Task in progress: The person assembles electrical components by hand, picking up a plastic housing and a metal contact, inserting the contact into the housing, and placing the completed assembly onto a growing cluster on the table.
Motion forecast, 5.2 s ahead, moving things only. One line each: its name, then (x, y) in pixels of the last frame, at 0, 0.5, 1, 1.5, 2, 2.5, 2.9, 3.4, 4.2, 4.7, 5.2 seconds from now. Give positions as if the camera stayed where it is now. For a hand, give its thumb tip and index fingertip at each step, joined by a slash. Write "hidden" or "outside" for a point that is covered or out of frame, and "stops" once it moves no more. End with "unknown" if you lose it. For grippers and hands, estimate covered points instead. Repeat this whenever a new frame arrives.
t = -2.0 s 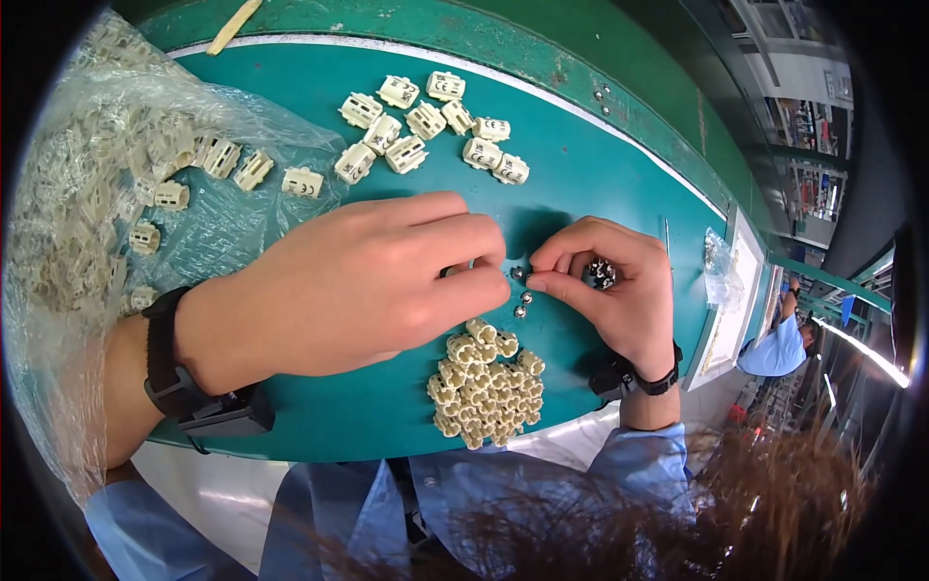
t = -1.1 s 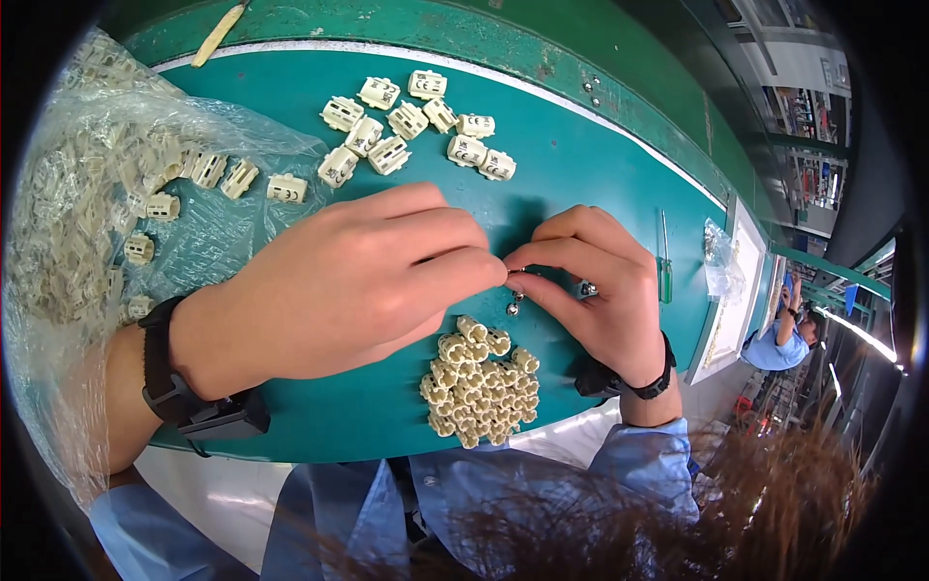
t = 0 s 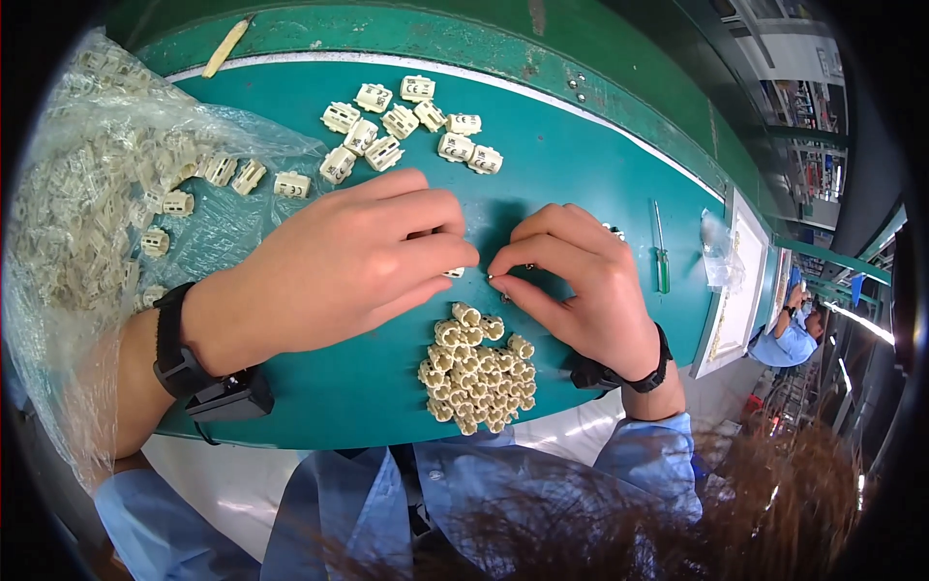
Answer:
cream plastic housing: (454, 272) (453, 273) (456, 280) (452, 278) (454, 277) (455, 279) (456, 279) (463, 307) (471, 305) stops
cream plastic housing: (337, 164) (337, 164) (337, 164) (337, 164) (337, 164) (337, 164) (337, 164) (337, 164) (394, 242) (444, 270) (447, 274)
small metal contact: (491, 276) (493, 270) (494, 280) (482, 287) (459, 283) (457, 283) (459, 285) hidden hidden hidden hidden
left hand: (432, 283)/(459, 266) (432, 285)/(456, 269) (437, 293)/(464, 275) (428, 297)/(442, 272) (447, 295)/(439, 268) unknown
right hand: (502, 285)/(500, 269) (505, 285)/(508, 276) (506, 287)/(505, 269) (493, 301)/(488, 279) (471, 297)/(469, 276) (470, 297)/(469, 273) (474, 300)/(473, 275) (511, 270)/(511, 250) (494, 270)/(490, 243) (491, 279)/(493, 256) (489, 283)/(490, 264)

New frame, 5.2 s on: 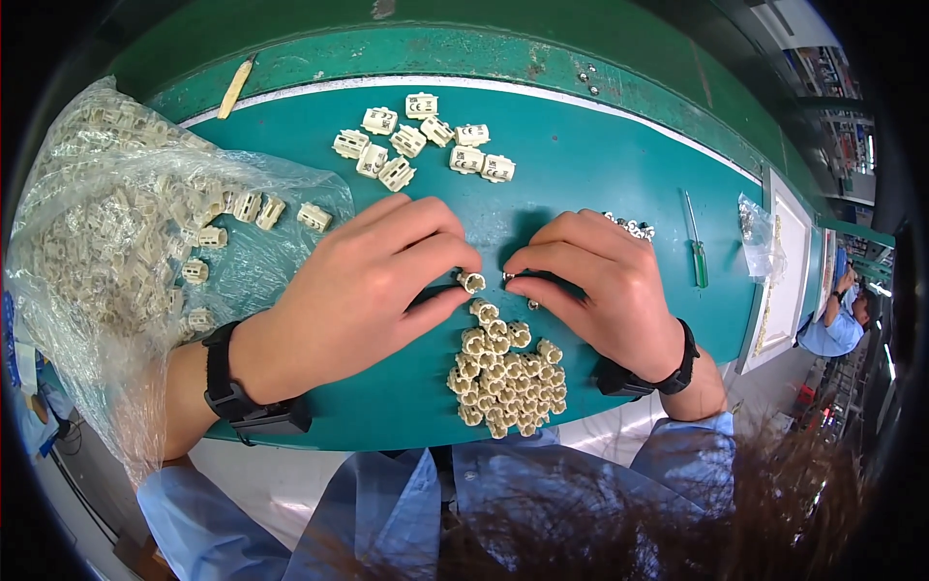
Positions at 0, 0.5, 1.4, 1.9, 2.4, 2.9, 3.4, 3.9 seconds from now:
small metal contact: (507, 276) (511, 272) (514, 285) (518, 275) (522, 260) (531, 254) (524, 263) (493, 290)
right hand: (519, 287)/(516, 269) (531, 274)/(530, 251) (528, 292)/(525, 279) (530, 278)/(530, 268) (533, 270)/(531, 259) (546, 261)/(544, 241) (534, 272)/(532, 251) (509, 302)/(504, 284)

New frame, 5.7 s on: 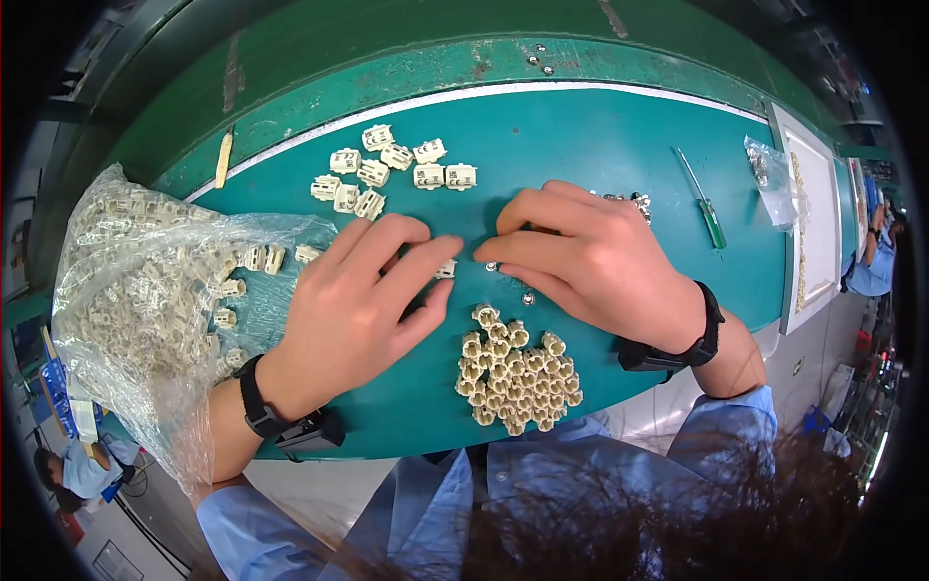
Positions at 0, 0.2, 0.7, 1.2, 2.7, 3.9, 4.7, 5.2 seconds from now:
cream plastic housing: (444, 269) (450, 277) (453, 286) (462, 289) (469, 308) (462, 333) stops
cream plastic housing: (370, 205) (370, 205) (370, 205) (370, 205) (370, 205) hidden (464, 284) (467, 284)
small metal contact: (492, 266) (493, 272) (493, 271) (472, 291) hidden hidden hidden hidden
small metal contact: hidden hidden hidden hidden hidden (509, 260) (475, 286) (476, 285)
left hand: (432, 280)/(442, 256) (441, 287)/(449, 268) (446, 299)/(446, 273) (455, 304)/(451, 279) (449, 320)/(461, 292) (445, 288)/(456, 272) (461, 299)/(459, 275) (462, 302)/(462, 276)
right hand: (510, 273)/(501, 256) (506, 277)/(496, 260) (506, 281)/(497, 260) (488, 304)/(483, 282) (537, 269)/(532, 258) (526, 267)/(514, 248) (491, 298)/(480, 275) (495, 297)/(485, 273)

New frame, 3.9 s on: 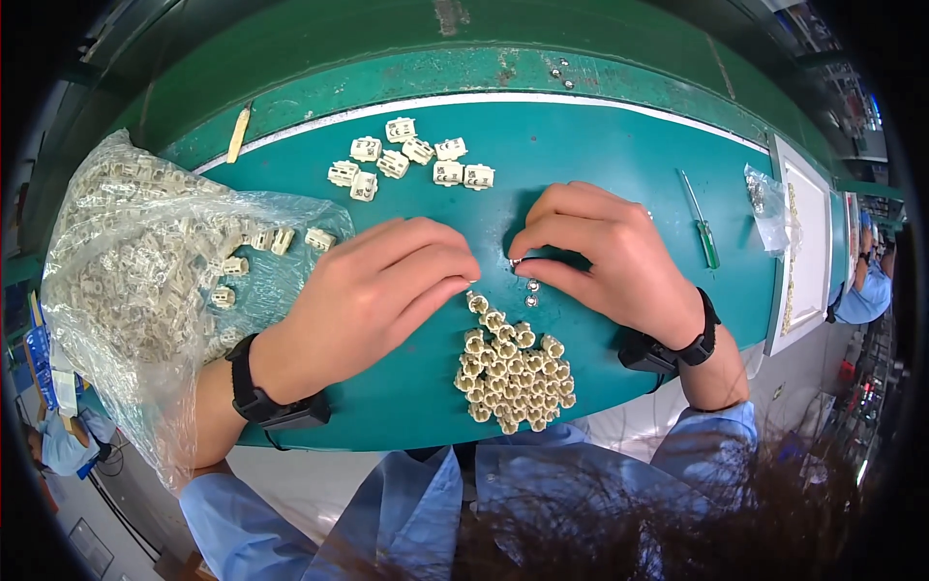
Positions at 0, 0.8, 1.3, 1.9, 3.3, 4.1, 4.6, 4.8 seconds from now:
cream plastic housing: hidden (472, 282) (474, 282) (480, 318) stops
cream plastic housing: (447, 173) (447, 173) (447, 173) (447, 173) (480, 288) (484, 289) (489, 303) (489, 303)
cream plastic housing: (478, 177) (478, 177) (478, 177) (478, 177) (478, 177) (478, 177) (479, 177) (470, 216)
small metal contact: (514, 263) (480, 285) (482, 284) hidden hidden hidden hidden hidden
left hand: (450, 285)/(463, 270) (463, 298)/(465, 274) (464, 300)/(467, 275) (427, 289)/(478, 263) (470, 304)/(472, 274) (471, 307)/(475, 278) (440, 263)/(489, 236) (435, 257)/(475, 227)
right hand: (529, 272)/(519, 251) (493, 299)/(486, 275) (498, 298)/(492, 273) (559, 282)/(555, 265) (503, 296)/(495, 281) (512, 295)/(503, 276) (544, 296)/(537, 283) (542, 293)/(538, 282)

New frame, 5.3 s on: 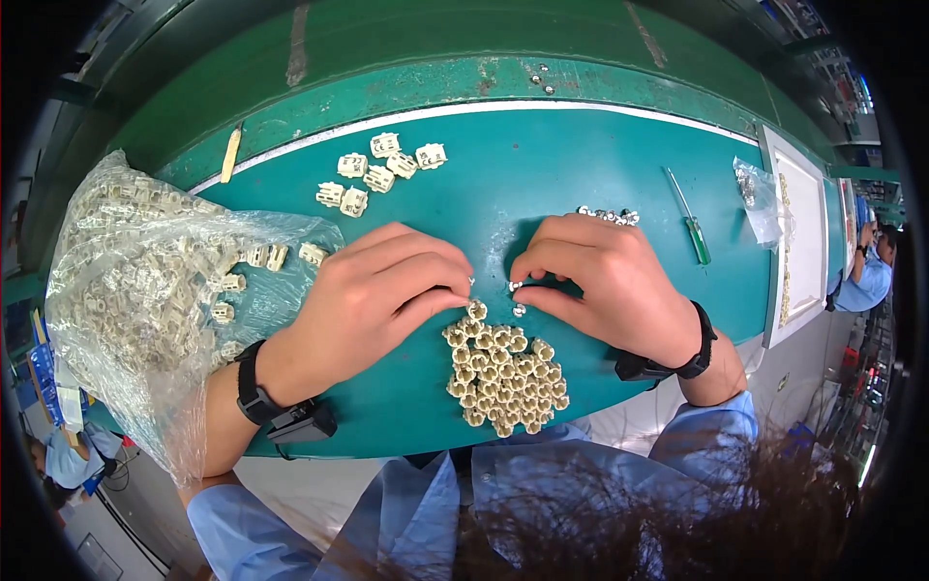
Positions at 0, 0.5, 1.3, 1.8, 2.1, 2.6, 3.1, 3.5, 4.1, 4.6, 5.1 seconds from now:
cream plastic housing: (463, 260) (470, 295) (467, 289) (470, 286) (467, 287) (465, 289) (466, 288) (467, 289) (466, 296) (458, 269) (458, 266)
small metal contact: (514, 286) (513, 284) (510, 288) (502, 289) (484, 287) (480, 292) (481, 294) (481, 295) hidden hidden hidden
left hand: (451, 301)/(465, 280) (457, 308)/(472, 279) (451, 306)/(464, 279) (457, 306)/(466, 280) (460, 304)/(462, 277) (463, 308)/(465, 281) (464, 309)/(465, 282) (461, 310)/(466, 282) (446, 316)/(464, 289) (409, 283)/(439, 256) (404, 279)/(442, 247)
right hand: (530, 295)/(527, 281) (523, 294)/(512, 278) (523, 299)/(518, 278) (509, 298)/(504, 280) (491, 297)/(485, 280) (493, 303)/(486, 282) (494, 308)/(487, 286) (497, 308)/(489, 286) (515, 299)/(508, 281) (513, 286)/(516, 273) (506, 281)/(506, 270)

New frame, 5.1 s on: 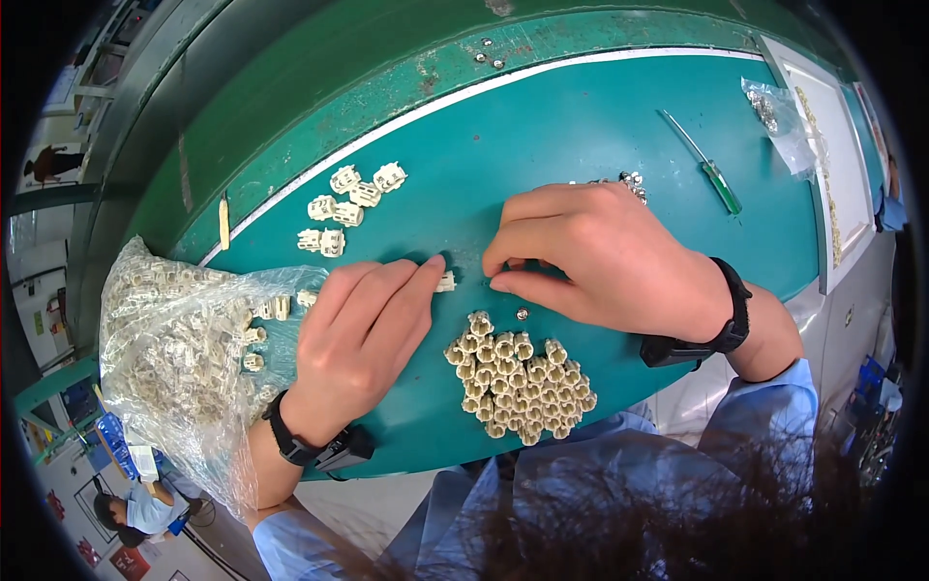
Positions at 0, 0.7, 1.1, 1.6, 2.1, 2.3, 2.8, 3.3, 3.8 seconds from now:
cream plastic housing: (444, 282) (447, 280) (443, 289) (441, 292) (447, 300) (451, 298) (466, 294) (469, 299) (468, 302)
small metal contact: hidden (455, 260) (460, 263) (464, 262) (466, 263) (467, 263) (461, 297) (461, 302) hidden
left hand: (407, 300)/(430, 263) (425, 294)/(437, 261) (436, 302)/(435, 277) (437, 309)/(424, 282) (440, 315)/(427, 289) (443, 314)/(430, 294) (453, 313)/(441, 292) (455, 317)/(439, 296) (455, 323)/(446, 296)
right hand: (506, 283)/(502, 271) (496, 255)/(486, 242) (480, 268)/(465, 246) (477, 273)/(464, 255) (479, 273)/(464, 255) (480, 270)/(466, 255) (480, 307)/(466, 288) (479, 311)/(466, 289) (503, 302)/(492, 278)

